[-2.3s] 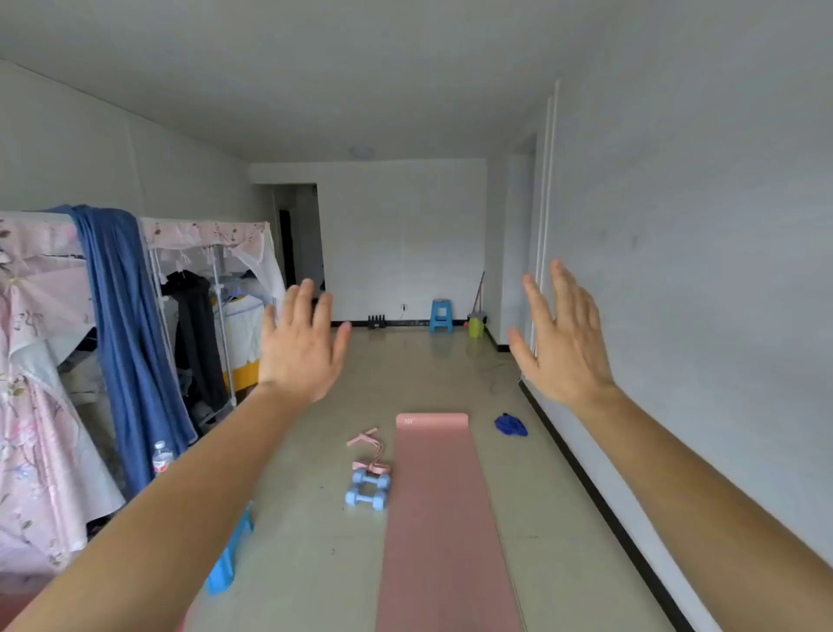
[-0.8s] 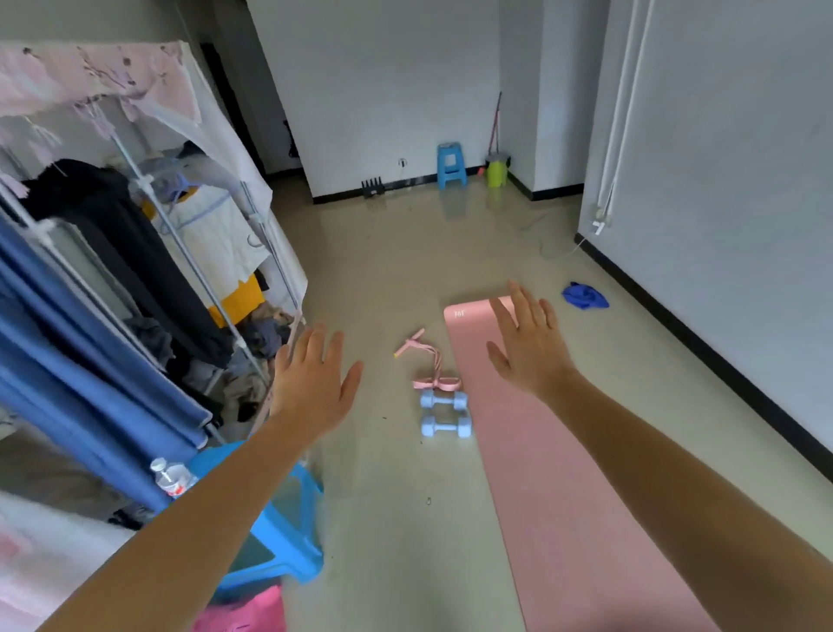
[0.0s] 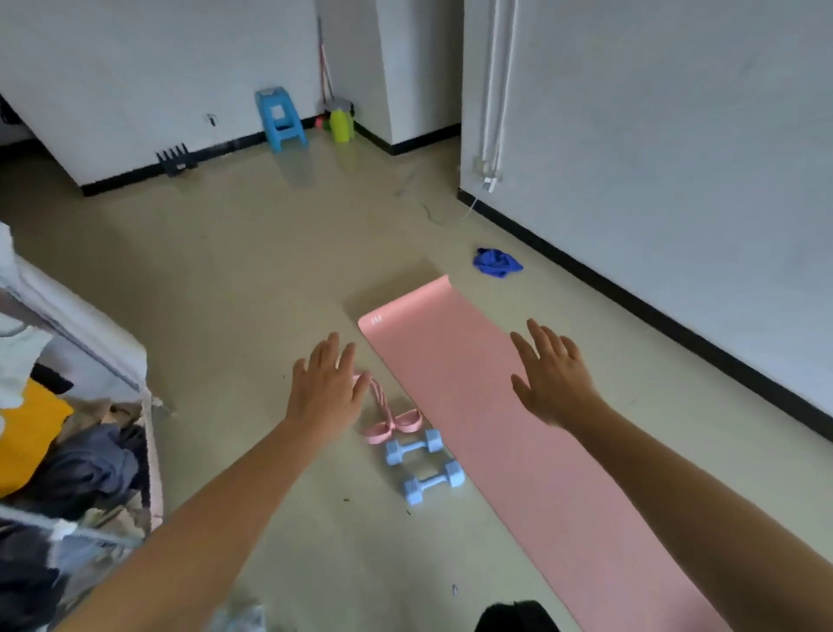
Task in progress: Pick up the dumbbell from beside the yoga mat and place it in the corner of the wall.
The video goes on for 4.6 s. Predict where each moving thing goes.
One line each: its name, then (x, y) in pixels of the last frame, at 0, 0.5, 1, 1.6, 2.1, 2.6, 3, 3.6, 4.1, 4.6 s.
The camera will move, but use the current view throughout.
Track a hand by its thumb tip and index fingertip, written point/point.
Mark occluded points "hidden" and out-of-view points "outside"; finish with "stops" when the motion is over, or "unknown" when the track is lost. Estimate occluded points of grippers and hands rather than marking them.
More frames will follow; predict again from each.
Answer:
light blue dumbbell: (414, 446) (414, 446) (414, 446) (416, 446) (423, 426) (444, 294) (472, 238) outside outside hidden
light blue dumbbell: (433, 482) (433, 482) (433, 482) (435, 482) (445, 465) (495, 362) (520, 394) outside hidden hidden
left hand: (365, 371)/(348, 353) (444, 325)/(438, 311) (448, 376)/(444, 373) (421, 451)/(414, 449) (433, 429)/(425, 431) (466, 287)/(457, 300) (505, 210)/(526, 252) outside unknown
right hand: (511, 373)/(518, 329) (535, 367)/(559, 350) (494, 425)/(521, 426) (435, 473)/(434, 480) (448, 456)/(443, 461) (511, 344)/(503, 355) (565, 361)/(547, 380) outside unknown

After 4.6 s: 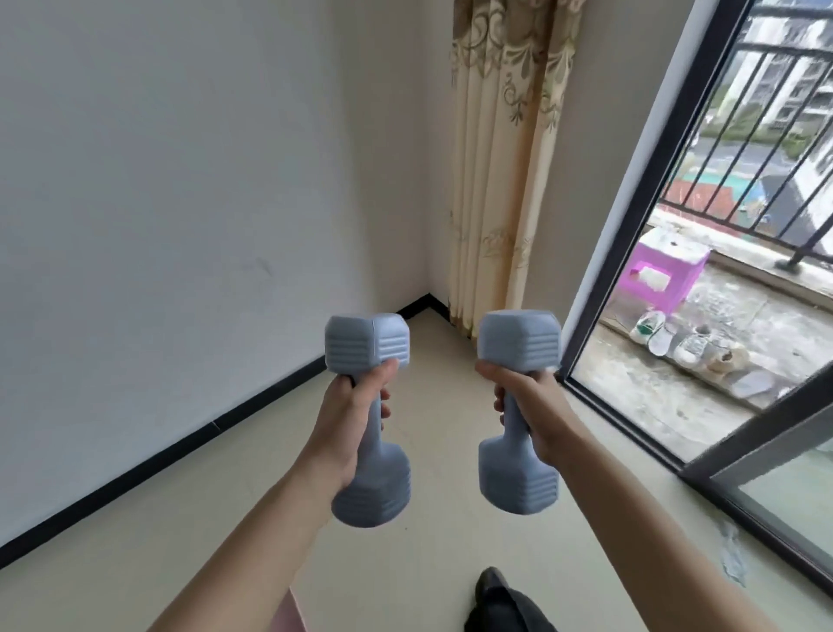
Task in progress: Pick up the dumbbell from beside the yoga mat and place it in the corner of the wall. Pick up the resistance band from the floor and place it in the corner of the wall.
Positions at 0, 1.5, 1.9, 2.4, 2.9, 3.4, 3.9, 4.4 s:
light blue dumbbell: (370, 420) (378, 290) (384, 345) (382, 345) (385, 341) (385, 341) (385, 341) hidden
light blue dumbbell: (517, 414) (411, 271) (411, 330) (400, 336) (400, 334) (400, 334) (400, 334) hidden
left hand: (395, 364)/(392, 378) (376, 276)/(378, 288) (382, 333)/(385, 341) (384, 338)/(384, 342) (374, 332)/(377, 331) (319, 219)/(304, 214) (247, 134)/(205, 116) outside
right hand: (475, 368)/(491, 376) (395, 273)/(402, 275) (395, 325)/(403, 331) (392, 336)/(395, 338) (393, 323)/(392, 322) (350, 207)/(348, 194) (262, 112)/(241, 77) (139, 479)/(11, 451)

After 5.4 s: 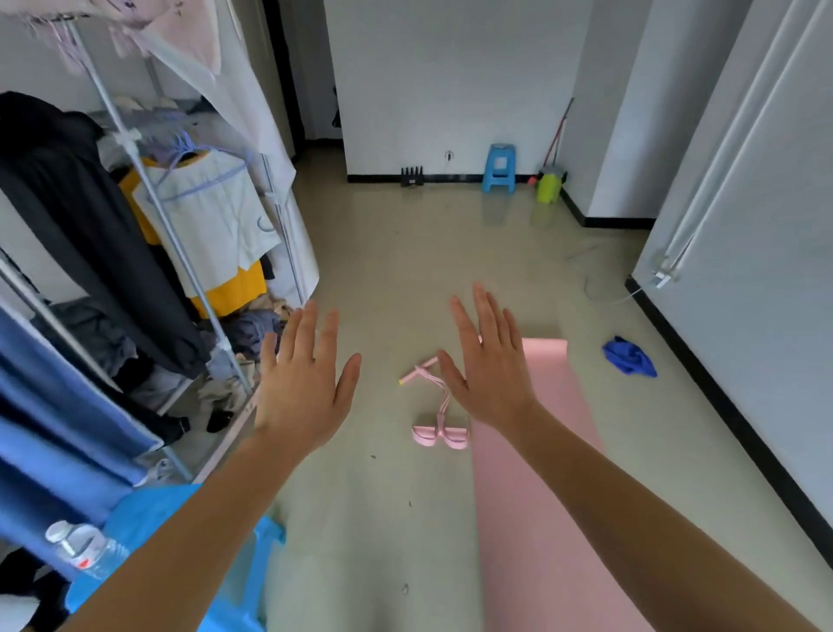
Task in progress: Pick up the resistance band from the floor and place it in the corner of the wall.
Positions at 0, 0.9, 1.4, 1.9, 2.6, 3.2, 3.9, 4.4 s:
pink pedal resistance band: (442, 404) (442, 404) (442, 404) (442, 404) (453, 389) (488, 278) (480, 290) (565, 499)
left hand: (353, 357)/(328, 318) (446, 212)/(444, 202) (466, 238)/(471, 234) (444, 346)/(449, 343) (432, 374)/(435, 371) (479, 258)/(480, 255) (488, 260)/(487, 257) (552, 431)/(561, 433)
right hand: (446, 353)/(458, 302) (490, 235)/(509, 219) (493, 255)/(514, 245) (452, 367)/(473, 363) (446, 410)/(455, 406) (488, 294)/(508, 288) (446, 316)/(469, 307) (494, 540)/(530, 560)

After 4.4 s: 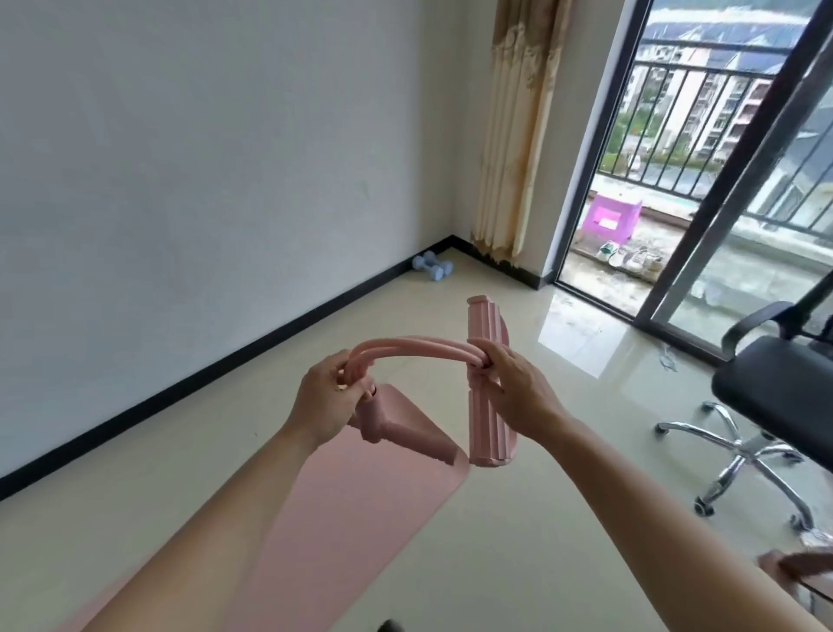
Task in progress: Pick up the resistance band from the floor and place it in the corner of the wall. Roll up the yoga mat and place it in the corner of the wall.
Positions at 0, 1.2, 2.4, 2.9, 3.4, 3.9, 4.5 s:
pink pedal resistance band: (419, 348) (451, 163) (416, 217) (411, 268) (407, 285) (409, 276) (409, 276)
left hand: (370, 380)/(372, 368) (438, 156)/(440, 152) (404, 215)/(405, 216) (402, 270)/(400, 266) (392, 289)/(388, 290) (395, 240)/(386, 238) (375, 89)/(360, 79)
right hand: (474, 373)/(469, 346) (476, 164)/(469, 157) (429, 211)/(425, 211) (422, 267)/(418, 265) (421, 284)/(407, 278) (408, 232)/(407, 227) (380, 96)/(375, 82)

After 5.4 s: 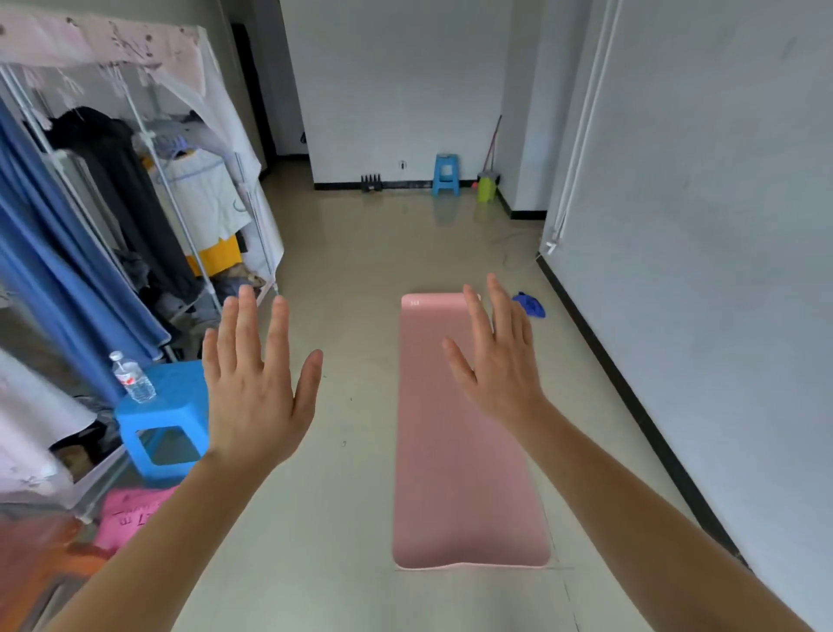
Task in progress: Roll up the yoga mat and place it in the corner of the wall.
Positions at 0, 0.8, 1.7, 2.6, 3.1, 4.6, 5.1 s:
pink yoga mat: (458, 424) (458, 424) (458, 424) (458, 424) (458, 424) (442, 317) (443, 315)
left hand: (308, 350)/(271, 300) (243, 211)/(228, 190) (310, 151)/(308, 141) (385, 142)/(390, 135) (451, 146)/(460, 141) (443, 300)/(446, 307) (443, 304)/(449, 306)
right hand: (448, 337)/(469, 288) (298, 211)/(306, 189) (343, 163)/(354, 153) (406, 154)/(417, 147) (457, 161)/(467, 157) (435, 300)/(431, 307) (435, 307)/(431, 310)

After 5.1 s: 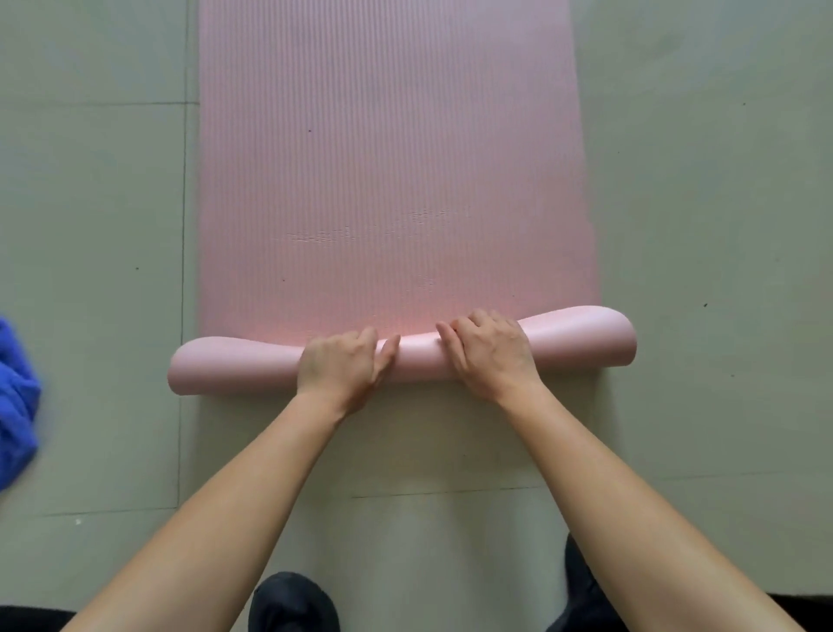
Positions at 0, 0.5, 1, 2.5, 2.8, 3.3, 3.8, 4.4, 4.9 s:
pink yoga mat: (401, 248) (401, 257) (398, 227) (400, 236) (390, 262) (393, 239) (383, 240) (389, 255) (403, 283)
left hand: (394, 340)/(362, 360) (385, 323)/(357, 321) (390, 270)/(363, 246) (365, 310)/(379, 257) (364, 356)/(371, 251) (372, 300)/(378, 229) (383, 329)/(361, 207) (372, 319)/(380, 239) (377, 352)/(383, 285)
right hand: (443, 326)/(462, 347) (445, 275)/(463, 298) (438, 239)/(449, 240) (468, 316)/(462, 226) (447, 330)/(432, 241) (444, 350)/(451, 245) (429, 282)/(433, 173) (447, 320)/(440, 234) (456, 345)/(448, 243)

